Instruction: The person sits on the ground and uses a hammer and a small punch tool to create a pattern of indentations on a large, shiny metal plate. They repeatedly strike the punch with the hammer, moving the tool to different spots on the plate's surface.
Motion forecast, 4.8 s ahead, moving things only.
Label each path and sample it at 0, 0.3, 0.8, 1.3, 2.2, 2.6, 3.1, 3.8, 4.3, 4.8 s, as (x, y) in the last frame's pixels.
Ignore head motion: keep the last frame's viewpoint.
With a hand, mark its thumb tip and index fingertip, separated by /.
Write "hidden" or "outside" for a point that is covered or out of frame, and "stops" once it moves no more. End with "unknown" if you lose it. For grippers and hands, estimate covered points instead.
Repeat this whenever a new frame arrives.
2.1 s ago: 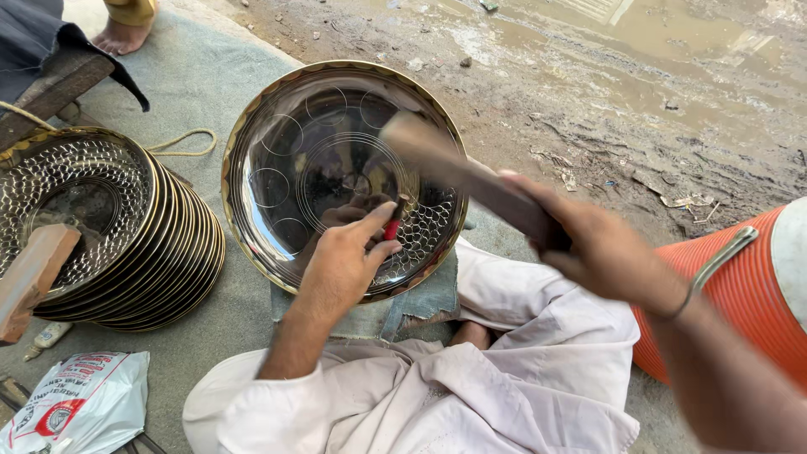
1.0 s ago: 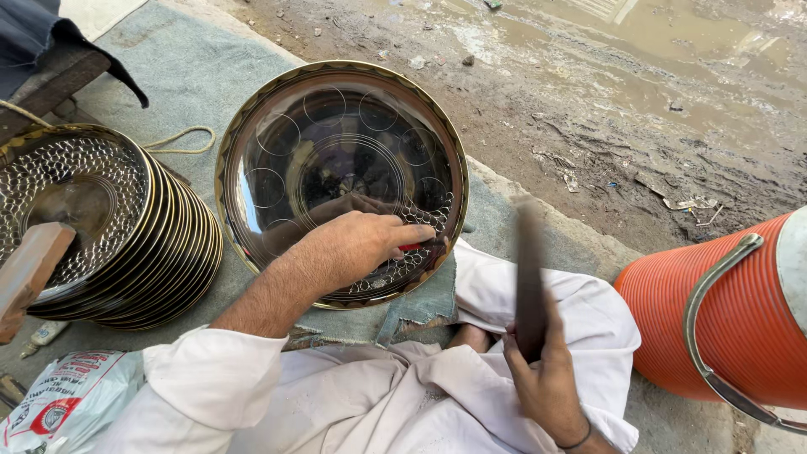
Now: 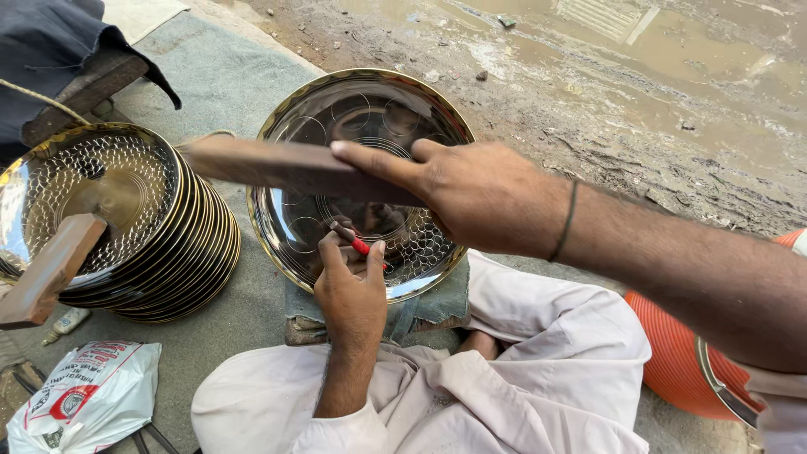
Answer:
long dark wooden mallet stick: (372, 177) (332, 152) (463, 147) (523, 223) (470, 152) (564, 282) (543, 313) (537, 300) (559, 310) (497, 188)
small metal punch with red grip: (357, 243) (361, 234) (404, 220) (382, 222) (401, 221) (432, 248) (430, 244) (415, 242) (420, 254) (365, 231)
left hand: (378, 244)/(350, 232) (385, 238)/(349, 214) (412, 235)/(402, 200) (399, 237)/(380, 209) (412, 240)/(397, 205) (424, 267)/(443, 232) (419, 258)/(451, 226) (410, 261)/(436, 225) (408, 263)/(439, 243) (378, 243)/(353, 207)
right hand: (429, 194)/(344, 146) (398, 198)/(324, 112) (510, 225)/(469, 139) (541, 253)/(513, 184) (532, 217)/(484, 149) (537, 330)/(582, 272) (537, 372)/(571, 311) (529, 361)/(556, 299) (529, 360)/(560, 301) (519, 214)/(458, 162)

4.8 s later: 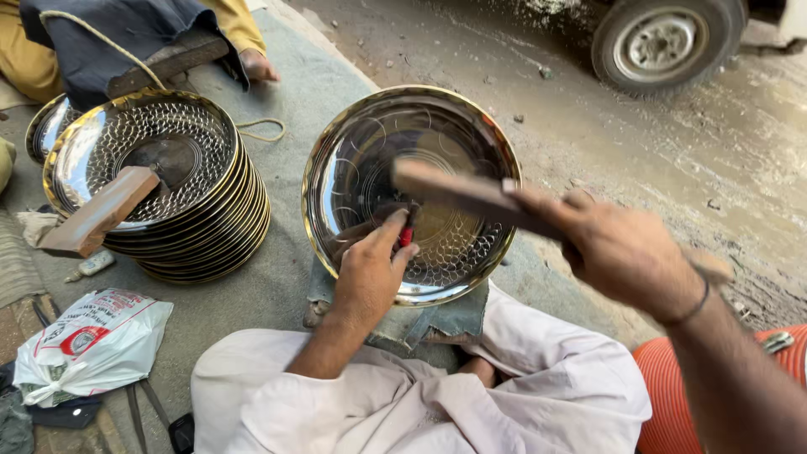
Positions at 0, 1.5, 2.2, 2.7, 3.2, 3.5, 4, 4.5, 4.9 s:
long dark wooden mallet stick: (542, 217) (589, 296) (554, 358) (603, 215) (562, 280) (550, 317) (540, 226) (523, 198) (489, 183)
small metal punch with red grip: (406, 232) (442, 247) (443, 235) (415, 215) (448, 239) (432, 215) (428, 225) (385, 227) (386, 226)
left hand: (415, 246)/(400, 207) (438, 268)/(454, 227) (438, 254)/(456, 228) (422, 234)/(409, 197) (439, 257)/(464, 227) (435, 242)/(445, 201) (426, 243)/(432, 201) (403, 235)/(380, 212) (402, 236)/(381, 211)
right hand: (557, 245)/(511, 185) (559, 342)/(597, 278) (519, 401)/(571, 369) (557, 289)/(616, 216) (547, 361)/(583, 283) (528, 382)/(570, 325) (573, 303)/(565, 220) (535, 227)/(478, 158) (543, 223)/(484, 146)

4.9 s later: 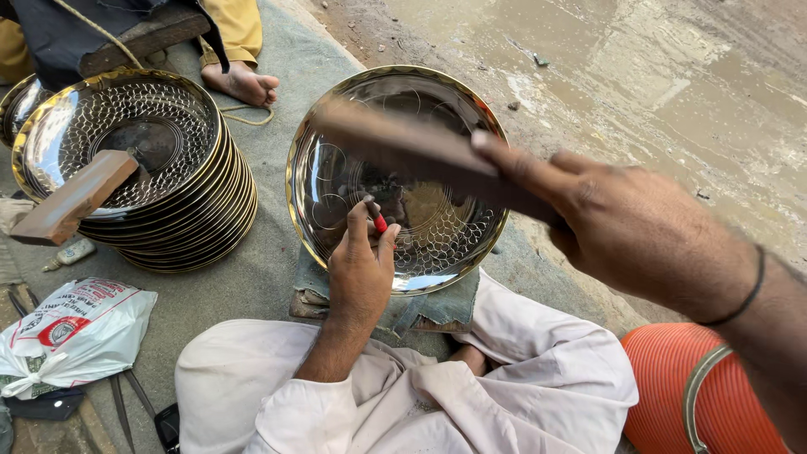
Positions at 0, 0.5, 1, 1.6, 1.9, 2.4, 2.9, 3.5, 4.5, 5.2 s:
long dark wooden mallet stick: (485, 177) (565, 272) (534, 324) (519, 218) (475, 196) (505, 194) (533, 219) (508, 359) (517, 225) (534, 284)
small metal punch with red grip: (378, 219) (439, 231) (416, 211) (409, 218) (368, 226) (362, 233) (406, 221) (432, 276) (375, 231) (459, 256)
left hand: (395, 230)/(373, 205) (429, 251)/(452, 220) (420, 236)/(429, 191) (410, 235)/(405, 194) (387, 235)/(363, 220) (383, 241)/(358, 220) (412, 244)/(403, 207) (417, 281)/(444, 263) (389, 241)/(367, 215) (451, 271)/(477, 238)
right hand: (541, 218)/(482, 138) (563, 355)/(577, 280) (524, 395)/(556, 332) (579, 275)/(544, 201) (544, 228)/(483, 172) (530, 201)/(463, 166) (564, 276)/(525, 186) (502, 417)/(538, 365) (549, 254)/(496, 199) (508, 325)/(546, 277)

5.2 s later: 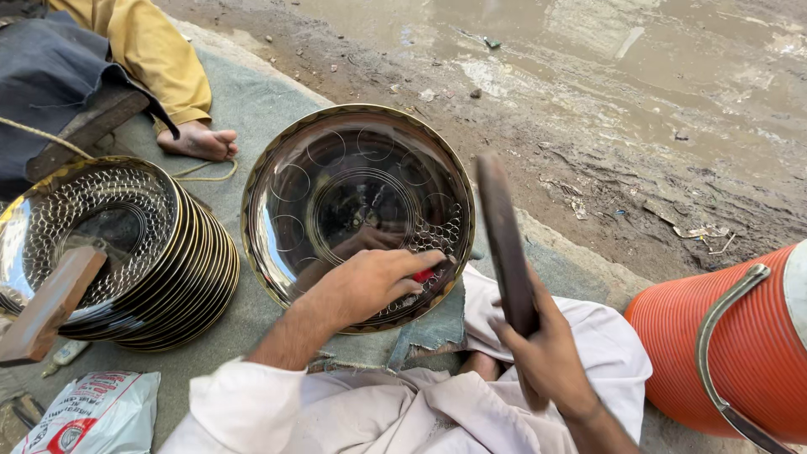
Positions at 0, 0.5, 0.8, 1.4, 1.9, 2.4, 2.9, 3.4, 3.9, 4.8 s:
long dark wooden mallet stick: (511, 277) (522, 325) (489, 254) (474, 207) (535, 252) (539, 361) (530, 314) (526, 231) (535, 202) (562, 338)
small metal punch with red grip: (425, 272) (422, 281) (365, 266) (367, 263) (414, 262) (427, 284) (431, 278) (373, 262) (384, 257) (439, 267)
left hand: (421, 289)/(439, 250) (414, 295)/(436, 261) (386, 275)/(356, 247) (385, 273)/(357, 247) (417, 280)/(417, 238) (423, 298)/(444, 271) (424, 293)/(442, 259) (393, 271)/(367, 244) (402, 270)/(387, 244) (435, 287)/(455, 250)
right hand: (494, 325)/(521, 267) (517, 382)/(545, 325) (536, 305)/(514, 234) (486, 201)/(410, 170) (569, 330)/(545, 245) (555, 426)/(565, 356) (558, 379)/(569, 310) (550, 254)/(490, 196) (547, 215)/(462, 174) (564, 409)/(585, 344)

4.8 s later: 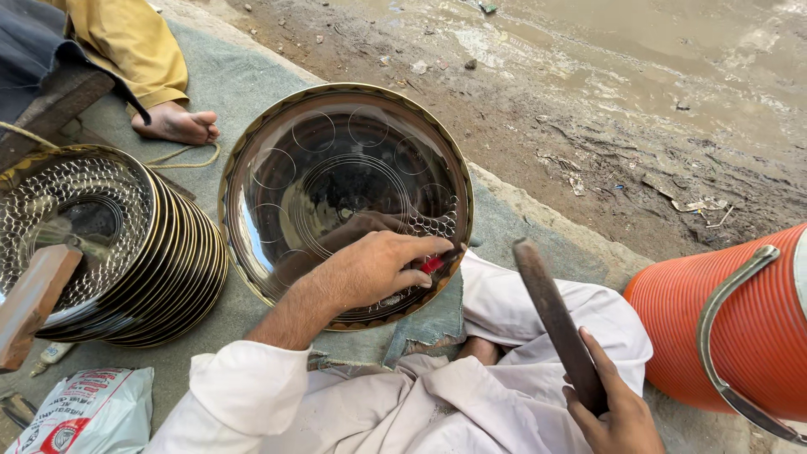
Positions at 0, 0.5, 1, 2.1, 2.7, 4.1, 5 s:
long dark wooden mallet stick: (561, 328) (544, 307) (480, 187) (539, 288) (585, 317) (518, 208) (551, 214)
small metal punch with red grip: (434, 262) (435, 270) (386, 248) (424, 265) (436, 272) (391, 244) (410, 239)
left hand: (430, 284)/(450, 244) (425, 289)/(444, 256) (403, 267)/(387, 228) (429, 278)/(432, 234) (421, 284)/(448, 260) (406, 262)/(387, 226) (412, 255)/(409, 214)
right hand: (562, 399)/(584, 335) (566, 370)/(574, 306) (545, 263)/(503, 172) (591, 363)/(571, 277) (554, 373)/(604, 322) (574, 235)/(501, 180) (559, 281)/(571, 207)

